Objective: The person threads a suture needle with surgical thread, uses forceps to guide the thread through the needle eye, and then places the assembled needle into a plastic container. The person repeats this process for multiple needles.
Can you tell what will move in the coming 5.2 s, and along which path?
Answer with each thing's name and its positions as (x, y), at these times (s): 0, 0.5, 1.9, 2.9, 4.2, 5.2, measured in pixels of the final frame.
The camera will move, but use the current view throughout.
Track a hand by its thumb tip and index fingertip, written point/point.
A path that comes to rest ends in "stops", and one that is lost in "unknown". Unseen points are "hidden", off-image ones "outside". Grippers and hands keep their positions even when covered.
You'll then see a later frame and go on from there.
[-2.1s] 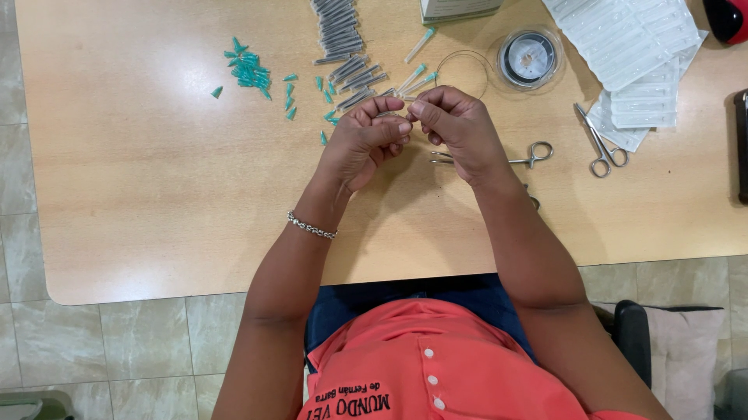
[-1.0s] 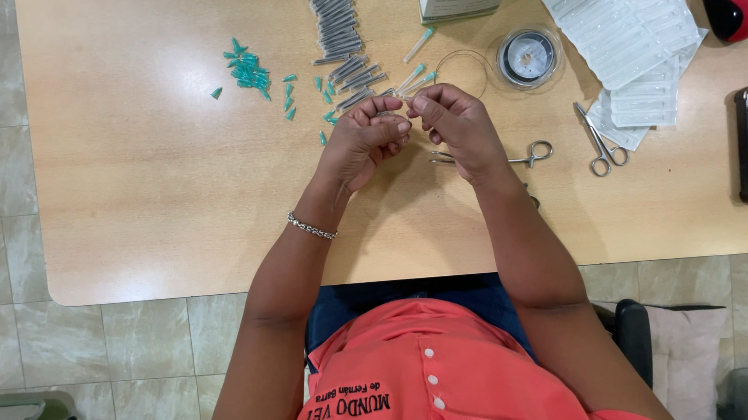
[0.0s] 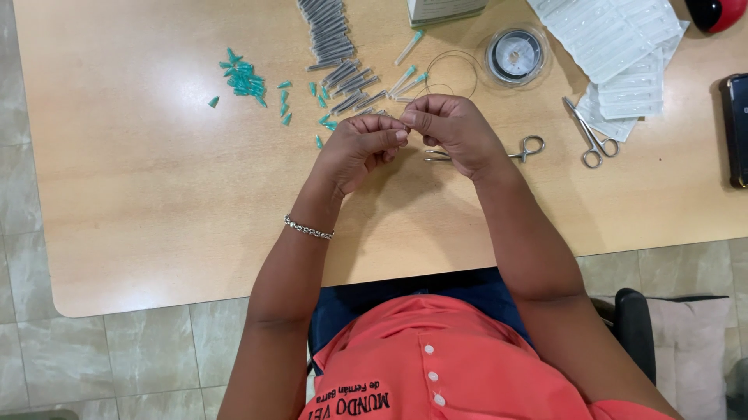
steel forceps: (450, 157) (484, 168) (390, 128) (398, 132) (395, 140) (401, 136)
needle with black thread: (406, 123) (393, 109) (369, 92) (377, 92) (365, 94) (383, 102)
left hand: (406, 138)/(402, 131) (393, 123)/(390, 120) (363, 96)/(362, 85) (373, 107)/(372, 93) (359, 100)/(360, 90) (378, 111)/(380, 98)
right hand: (404, 117)/(407, 120) (524, 201)/(509, 158) (427, 178)/(382, 182) (430, 179)/(395, 187) (428, 188)/(392, 195) (460, 170)/(401, 195)

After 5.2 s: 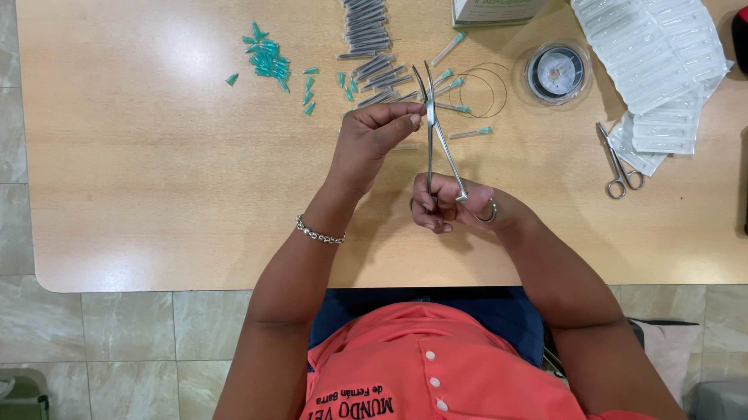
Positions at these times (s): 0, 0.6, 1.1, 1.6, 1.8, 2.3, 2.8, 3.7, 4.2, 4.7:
steel forceps: (438, 145) (434, 143) (431, 143) (433, 143) (434, 143) (433, 144) (434, 145) (434, 146) (473, 195) (480, 207)
right hand: (501, 192)/(427, 206) (481, 192)/(435, 207) (466, 193)/(437, 207) (474, 189)/(435, 208) (472, 191)/(436, 208) (466, 186)/(440, 206) (470, 187)/(439, 208) (463, 192)/(445, 209) (476, 254)/(498, 209) (524, 226)/(520, 182)

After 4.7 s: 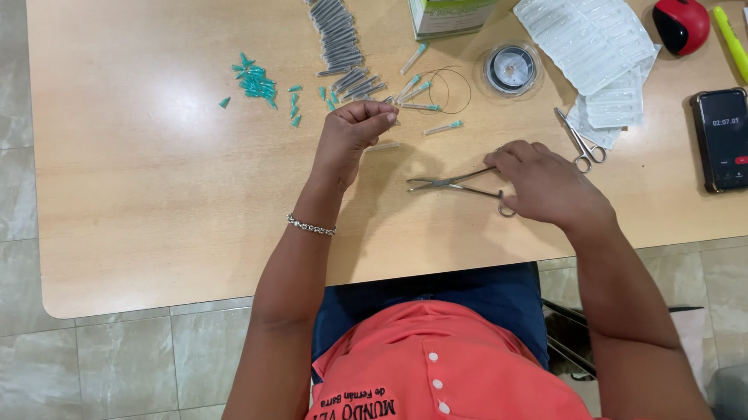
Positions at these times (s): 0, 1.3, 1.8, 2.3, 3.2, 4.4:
needle with black thread: (400, 107) (414, 121) (424, 124) (422, 125) (390, 111) (419, 125)
left hand: (397, 118)/(395, 108) (399, 126)/(404, 117) (418, 149)/(425, 132) (415, 144)/(422, 126) (387, 117)/(390, 89) (418, 134)/(422, 124)
right hand: (506, 203)/(496, 164) (412, 120)/(414, 121) (429, 110)/(428, 111) (426, 111)/(425, 115) (410, 129)/(411, 133) (428, 112)/(427, 113)

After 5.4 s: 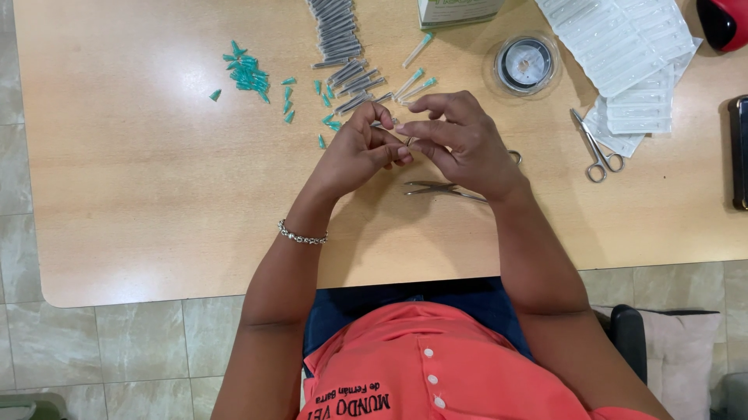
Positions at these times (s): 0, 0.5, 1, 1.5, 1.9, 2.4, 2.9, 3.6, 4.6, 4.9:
needle with black thread: (407, 140) (412, 142) (417, 129) (419, 128) (415, 134) (411, 135) (404, 135) (414, 124) (410, 131) (409, 133)
left hand: (407, 151)/(393, 127) (408, 148)/(402, 123) (410, 140)/(411, 134) (410, 133)/(406, 132) (404, 139)/(398, 142) (410, 136)/(412, 135) (403, 140)/(402, 136) (391, 144)/(384, 150) (398, 134)/(404, 134) (399, 136)/(406, 136)
right hand: (410, 141)/(402, 128) (414, 135)/(416, 135) (424, 122)/(426, 119) (428, 122)/(432, 120) (401, 143)/(408, 101) (410, 142)/(401, 120) (405, 133)/(406, 129) (424, 119)/(424, 121) (418, 129)/(419, 127) (418, 130)/(418, 128)

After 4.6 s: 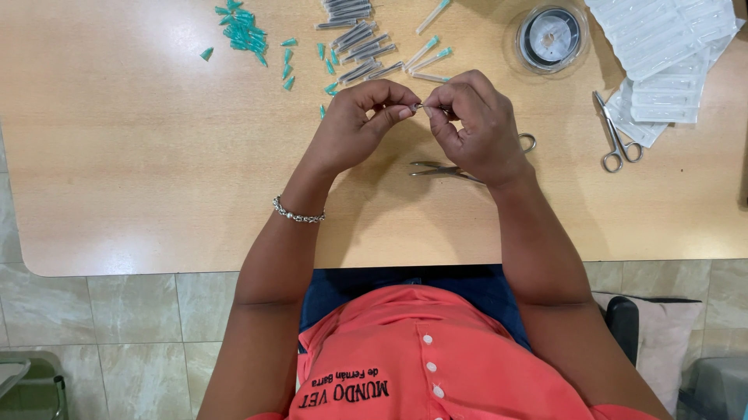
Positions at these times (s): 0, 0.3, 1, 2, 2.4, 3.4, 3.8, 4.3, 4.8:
clear plastic needle cap: hidden hidden (394, 95) (391, 99) (412, 104) (415, 111) (418, 114) (412, 105) (418, 112)
left hand: (408, 109)/(415, 108) (410, 111)/(417, 111) (415, 106)/(415, 110) (418, 106)/(416, 119) (411, 105)/(428, 108) (411, 113)/(408, 113) (416, 115)/(408, 118) (411, 106)/(426, 102) (419, 111)/(411, 125)
right hand: (432, 104)/(432, 102) (431, 105)/(431, 103) (430, 106)/(430, 105) (428, 105)/(429, 105) (435, 102)/(434, 101) (423, 113)/(423, 100) (413, 128)/(418, 96) (438, 102)/(441, 73) (418, 131)/(422, 84)

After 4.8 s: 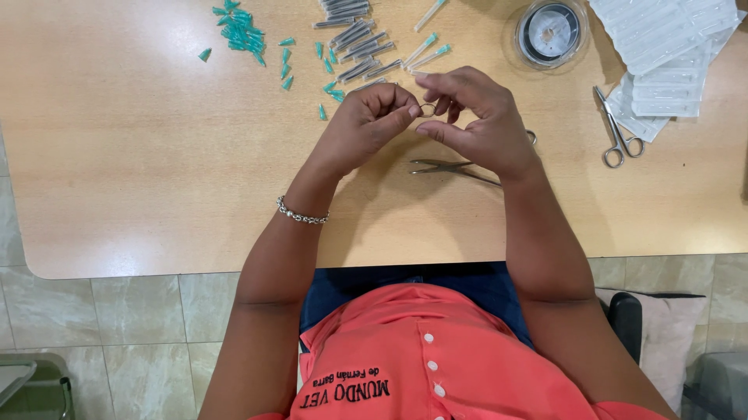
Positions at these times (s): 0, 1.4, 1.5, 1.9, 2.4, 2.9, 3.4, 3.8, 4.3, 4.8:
needle with black thread: (427, 110) (419, 108) (422, 106) (420, 108) (420, 103) (420, 99) (416, 98) (380, 71) hidden hidden
clear plastic needle cap: (416, 110) (415, 107) (417, 106) (416, 108) (416, 104) (416, 100) (414, 99) (377, 72) hidden hidden
capped needle with green hub: (432, 75) (432, 75) (432, 75) (432, 75) (432, 75) (432, 75) (432, 75) (432, 75) (436, 76) (428, 90)
left hand: (417, 108)/(409, 123) (417, 105)/(419, 107) (415, 105)/(418, 109) (418, 108)/(419, 112) (412, 110)/(425, 102) (414, 105)/(422, 92) (415, 104)/(418, 92) (373, 75)/(374, 68) (388, 97)/(383, 102) (408, 110)/(400, 102)
right hand: (416, 128)/(420, 81) (418, 111)/(424, 100) (417, 112)/(425, 94) (416, 110)/(425, 96) (418, 106)/(429, 96) (421, 98)/(433, 84) (419, 98)/(423, 88) (449, 79)/(447, 67) (458, 87)/(460, 78) (472, 112)/(477, 103)

